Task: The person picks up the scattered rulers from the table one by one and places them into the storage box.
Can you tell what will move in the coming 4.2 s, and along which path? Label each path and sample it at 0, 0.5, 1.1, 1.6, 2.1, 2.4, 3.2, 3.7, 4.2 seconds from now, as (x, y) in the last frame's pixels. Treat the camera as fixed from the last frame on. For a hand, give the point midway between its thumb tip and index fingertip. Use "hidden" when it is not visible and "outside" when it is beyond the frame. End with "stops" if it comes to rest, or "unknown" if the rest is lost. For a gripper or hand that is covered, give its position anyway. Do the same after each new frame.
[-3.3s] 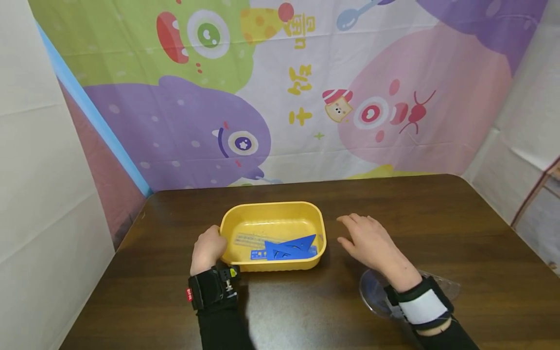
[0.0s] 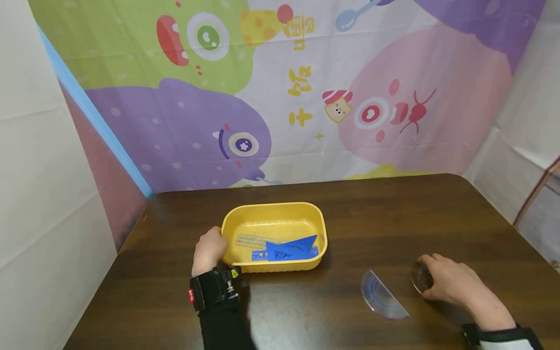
clear plastic protractor: (423, 278) (420, 279) (417, 276) (403, 262) (365, 246) (343, 239) (303, 235) (287, 235) (285, 236)
right hand: (411, 273) (409, 276) (403, 271) (388, 258) (352, 242) (332, 235) (296, 233) (281, 236) (279, 237)

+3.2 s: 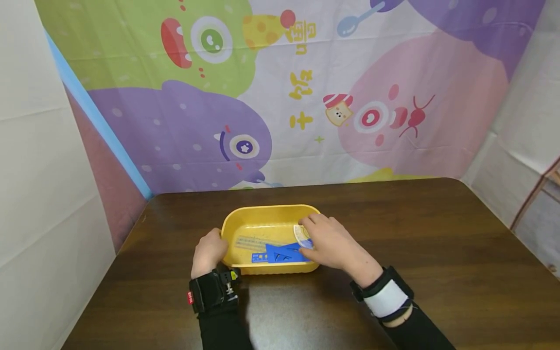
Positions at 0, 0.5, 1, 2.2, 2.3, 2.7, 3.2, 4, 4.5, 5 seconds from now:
clear plastic protractor: (304, 236) (287, 236) (285, 238) (294, 252) stops
right hand: (296, 235) (281, 238) (279, 239) (294, 239) (297, 239) (318, 236) (343, 242) (357, 263) (365, 277) (363, 283)

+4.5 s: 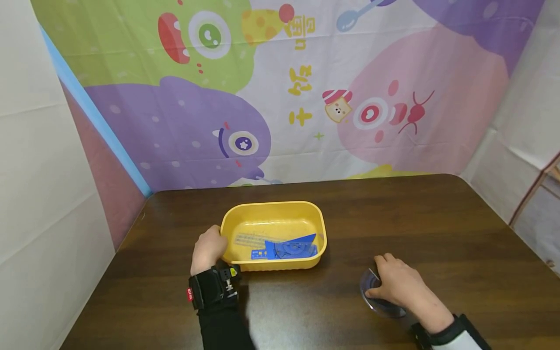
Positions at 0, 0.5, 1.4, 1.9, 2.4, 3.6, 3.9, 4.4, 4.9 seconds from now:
blue-tinted transparent protractor: (377, 297) (372, 294) (364, 288) (364, 289) (369, 290) (356, 254) (340, 243) (310, 244) (287, 244)
right hand: (364, 274) (362, 280) (359, 283) (358, 285) (367, 289) (351, 251) (334, 239) (303, 239) (283, 241)

